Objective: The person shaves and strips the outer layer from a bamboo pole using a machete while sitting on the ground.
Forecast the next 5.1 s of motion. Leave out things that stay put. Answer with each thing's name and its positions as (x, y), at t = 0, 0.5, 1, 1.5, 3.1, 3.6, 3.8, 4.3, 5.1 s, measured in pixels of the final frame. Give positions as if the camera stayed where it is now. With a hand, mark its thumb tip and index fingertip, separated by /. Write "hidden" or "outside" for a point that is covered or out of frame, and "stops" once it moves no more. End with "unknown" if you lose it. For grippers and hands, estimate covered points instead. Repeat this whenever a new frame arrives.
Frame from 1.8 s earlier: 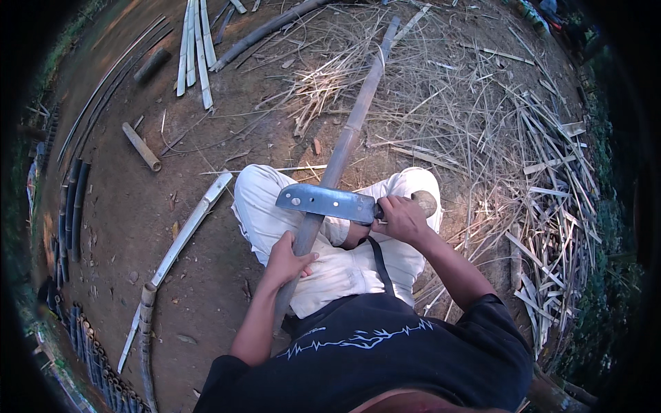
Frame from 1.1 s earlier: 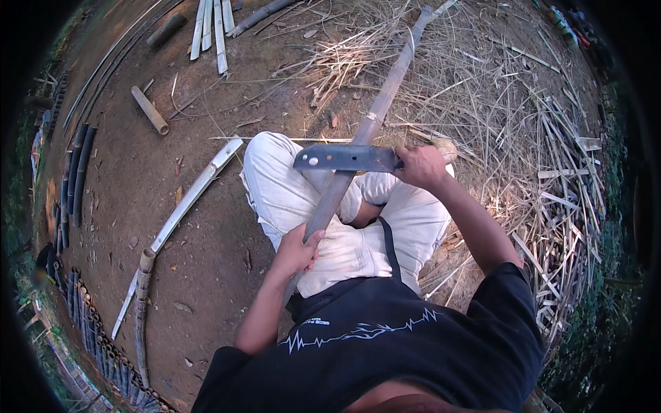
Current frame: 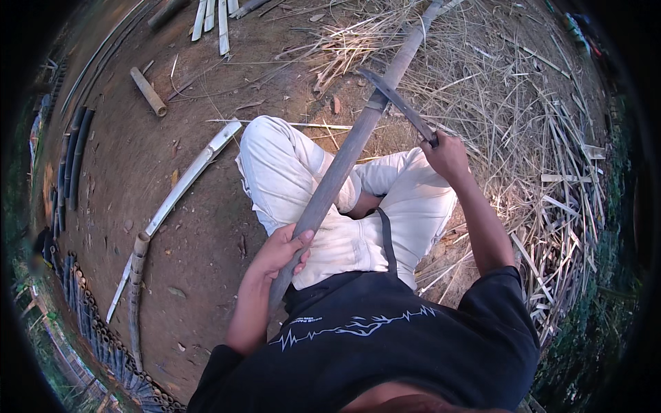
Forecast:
machete with perforated blade and wooden handle: (411, 116) (401, 133) (396, 153) (419, 111) (426, 97) (444, 77) (432, 86) (421, 95) (448, 86)
long bamboo slat with dark skin and pale inside: (353, 148) (353, 154) (351, 165) (359, 158) (368, 127) (378, 128) (370, 129) (364, 137) (362, 132)
left hand: (313, 229)/(312, 238) (313, 235)/(320, 241) (318, 239)/(321, 246) (316, 245)/(312, 253) (324, 225)/(310, 219) (316, 252)/(303, 246) (316, 254)/(300, 248) (316, 260)/(299, 255) (310, 257)/(294, 252)
right hand: (422, 144)/(435, 144) (421, 153)/(433, 148) (422, 163)/(430, 151) (431, 135)/(444, 134) (455, 111)/(466, 107) (456, 111)/(467, 106) (458, 109)/(467, 104) (451, 109)/(463, 106) (463, 122)/(473, 121)

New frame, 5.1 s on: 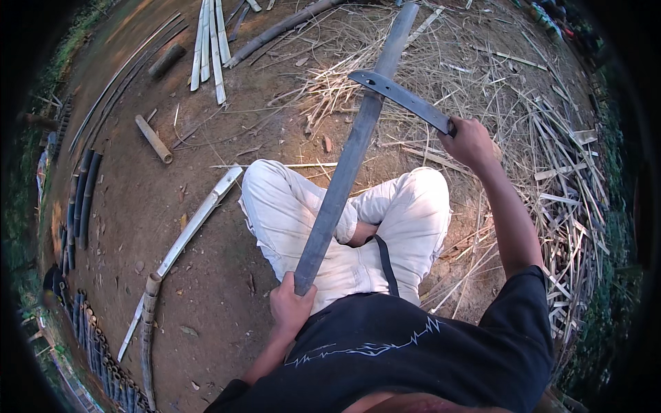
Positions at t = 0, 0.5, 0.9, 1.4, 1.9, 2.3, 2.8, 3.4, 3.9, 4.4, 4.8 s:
machete with perforated blade and wooden handle: (421, 108) (421, 117) (425, 113) (352, 199) (356, 172) (379, 100) (359, 176) (389, 118) (382, 145) (404, 90) (403, 70)
long bamboo slat with dark skin and pale inside: (349, 165) (347, 163) (348, 167) (356, 166) (344, 161) (347, 160) (338, 168) (352, 160) (349, 167) (346, 154) (345, 181)
left hand: (313, 286)/(298, 282) (310, 286)/(297, 283) (311, 283)/(297, 282) (322, 266)/(319, 278) (318, 269)/(313, 281) (314, 284)/(308, 289) (312, 282)/(304, 273) (318, 277)/(310, 268) (318, 280)/(309, 271) (308, 289)/(302, 287) (299, 313)/(296, 318)
right hand: (440, 140)/(451, 136) (439, 144)/(450, 139) (441, 147)/(451, 144) (385, 207)/(392, 191) (394, 182)/(402, 168) (412, 118)/(423, 109) (399, 182)/(404, 167) (419, 145)/(427, 134) (420, 153)/(425, 140) (434, 109)/(445, 105) (421, 92)/(432, 94)

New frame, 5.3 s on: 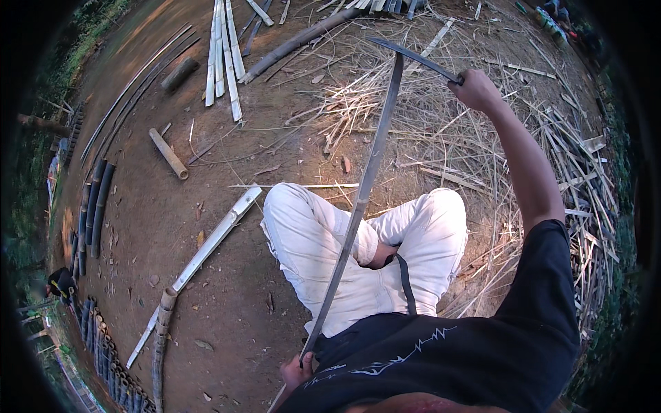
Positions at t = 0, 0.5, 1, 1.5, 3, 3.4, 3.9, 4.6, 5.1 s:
machete with perforated blade and wooden handle: (434, 67) (464, 108) (461, 261) (453, 281) (398, 152) (402, 151) (415, 172) (354, 251) (433, 127)
long bamboo slat with dark skin and pale inside: (347, 246) (348, 236) (353, 171) (343, 145) (370, 162) (365, 174) (361, 182) (362, 179) (366, 185)
left hand: (309, 353)/(307, 361) (302, 348)/(306, 357) (330, 282)/(327, 281) (329, 243)/(315, 247) (352, 262)/(327, 255) (313, 284)/(320, 296) (312, 279)/(322, 300) (310, 278)/(319, 299) (303, 295)/(306, 325)
right hand: (447, 89)/(458, 94) (463, 120)/(475, 128) (459, 276)/(455, 286) (436, 292)/(440, 299) (365, 183)/(380, 184) (366, 181)/(380, 183) (393, 200)/(400, 207) (384, 262)/(387, 249) (447, 153)/(456, 148)

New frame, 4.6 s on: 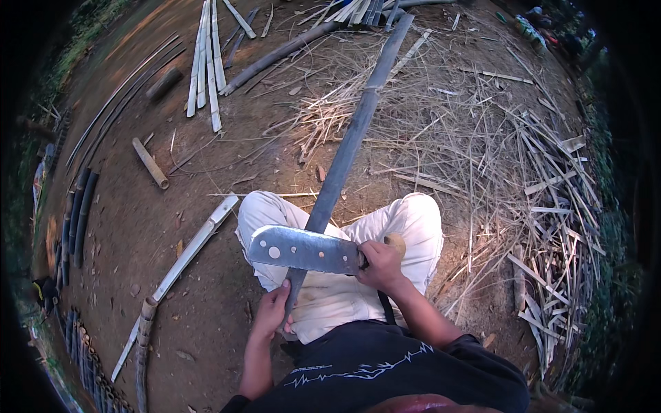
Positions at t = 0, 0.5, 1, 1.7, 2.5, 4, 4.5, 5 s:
machete with perforated blade and wooden handle: (328, 254) (405, 131) (354, 176) (334, 171) (337, 158) (351, 202) (321, 232) (306, 226)
long bamboo slat with dark skin and pale inside: (335, 184) (338, 189) (310, 192) (318, 221) (317, 203) (336, 192) (327, 181) (305, 189)
left hand: (285, 281)/(295, 303) (278, 298)/(282, 328) (265, 311)/(271, 338) (268, 334)/(275, 356) (326, 227)/(310, 228) (330, 238)/(326, 247) (314, 221)/(314, 242) (299, 216)/(303, 239)
right hand: (359, 265)/(360, 252) (420, 156)/(428, 150) (387, 160)/(389, 152) (333, 197)/(341, 200) (323, 198)/(334, 203) (384, 211)/(388, 202) (341, 264)/(351, 244) (361, 265)/(373, 237)

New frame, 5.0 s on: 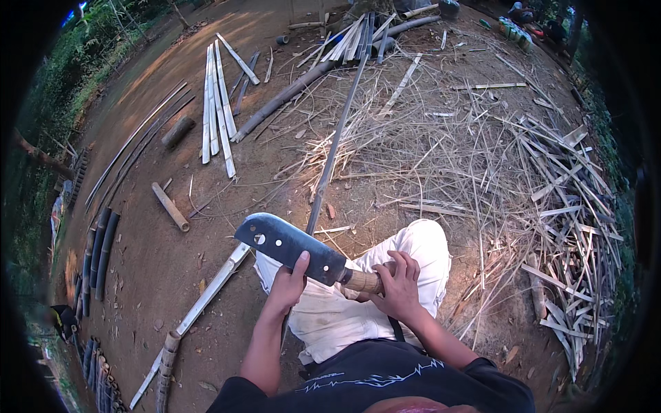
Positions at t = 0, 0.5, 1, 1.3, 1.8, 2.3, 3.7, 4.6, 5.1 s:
machete with perforated blade and wooden handle: (315, 260) (327, 257) (354, 231) (356, 204) (387, 109) (399, 99) (348, 182) (421, 239) (417, 249)
long bamboo slat with dark skin and pale inside: (311, 227) (322, 230) (329, 244) (330, 237) (327, 228) (313, 242) (316, 266) (313, 231) (314, 268)
left hand: (307, 251)/(313, 272) (330, 266)/(321, 270) (347, 282)/(328, 272) (334, 281)/(325, 284) (321, 282)/(313, 287) (305, 294)/(302, 298) (283, 377)/(298, 397) (311, 148)/(322, 167) (281, 329)/(282, 342)
right hand: (369, 293)/(378, 266) (349, 277)/(345, 247) (382, 227)/(355, 214) (387, 204)/(361, 185) (404, 131)/(388, 109) (410, 121)/(407, 105) (328, 185)/(331, 189) (409, 253)/(406, 248) (410, 258)/(405, 255)

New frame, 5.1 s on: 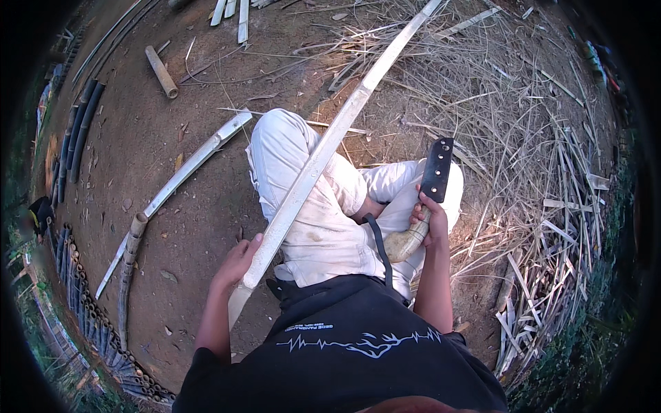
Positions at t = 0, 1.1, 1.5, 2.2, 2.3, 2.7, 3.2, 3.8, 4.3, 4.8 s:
machete with perforated blade and wooden handle: (433, 188) (345, 211) (353, 203) (319, 245) (320, 244) (330, 240) (340, 232) (375, 196) (373, 196) (345, 221)
long bamboo slat with dark skin and pale inside: (315, 167) (345, 177) (344, 177) (340, 197) (340, 197) (340, 205) (338, 208) (340, 208) (340, 206) (341, 202)
left hand: (260, 234)/(257, 246) (317, 221)/(333, 232) (319, 216)/(333, 231) (318, 214)/(333, 227) (314, 211)/(333, 225) (309, 206)/(332, 226) (317, 215)/(332, 239) stops
right hand: (422, 194)/(417, 187) (370, 240)/(372, 201) (370, 233)/(388, 206) (353, 261)/(362, 247) (355, 260)/(364, 246) (364, 252)/(371, 238) (373, 244)/(376, 223) (400, 215)/(408, 210) (397, 219)/(404, 212) (381, 233)/(386, 221)

